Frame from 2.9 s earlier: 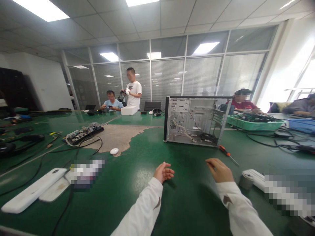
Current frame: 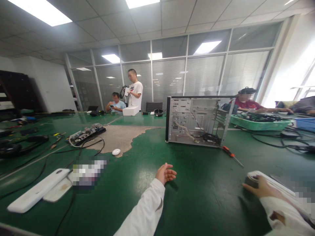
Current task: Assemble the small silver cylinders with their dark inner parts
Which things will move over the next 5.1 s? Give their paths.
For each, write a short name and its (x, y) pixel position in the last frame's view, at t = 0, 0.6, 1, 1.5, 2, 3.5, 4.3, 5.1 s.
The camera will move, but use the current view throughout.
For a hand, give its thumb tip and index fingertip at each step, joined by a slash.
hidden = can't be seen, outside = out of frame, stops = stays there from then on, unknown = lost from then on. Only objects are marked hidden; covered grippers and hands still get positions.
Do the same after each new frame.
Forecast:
small silver cylinder: (250, 186) (215, 179) (196, 175) (176, 171) (175, 172) (175, 171) (181, 175) (179, 171)
left hand: (166, 162)/(172, 167) (166, 162)/(172, 166) (166, 162)/(172, 166) (165, 163)/(171, 166) (169, 168)/(169, 167) (175, 176)/(172, 167) (179, 179)/(180, 166) (179, 181)/(175, 167)
right hand: (247, 183)/(252, 177) (245, 180)/(246, 172) (220, 172)/(219, 164) (177, 176)/(178, 160) (186, 176)/(184, 165) (180, 175)/(181, 169) (183, 169)/(179, 172) (180, 178)/(181, 167)

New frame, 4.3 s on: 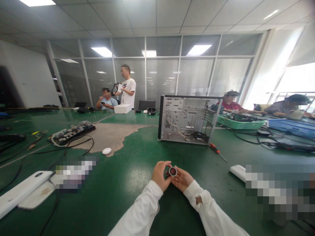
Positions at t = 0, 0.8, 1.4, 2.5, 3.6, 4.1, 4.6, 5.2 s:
small silver cylinder: (173, 172) (171, 168) (167, 172) (168, 174) (165, 168) stops
left hand: (170, 176)/(172, 163) (171, 178)/(167, 164) (172, 180)/(169, 171) (173, 182)/(170, 172) (165, 175)/(163, 166) stops
right hand: (174, 166)/(171, 169) (172, 175)/(172, 165) (171, 172)/(169, 168) (172, 171)/(170, 170) (181, 175)/(178, 172) stops

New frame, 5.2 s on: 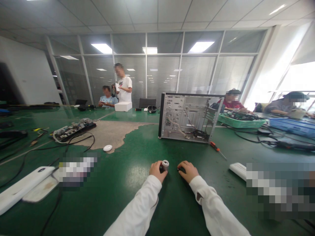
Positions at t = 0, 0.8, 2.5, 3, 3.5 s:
small silver cylinder: (165, 166) (165, 166) (179, 177) hidden hidden
left hand: (165, 172)/(164, 164) (165, 172)/(164, 164) (171, 178)/(173, 165) (171, 176)/(169, 162) (169, 175)/(167, 162)
right hand: (181, 171)/(178, 169) (181, 172)/(178, 169) (179, 182)/(175, 171) unknown

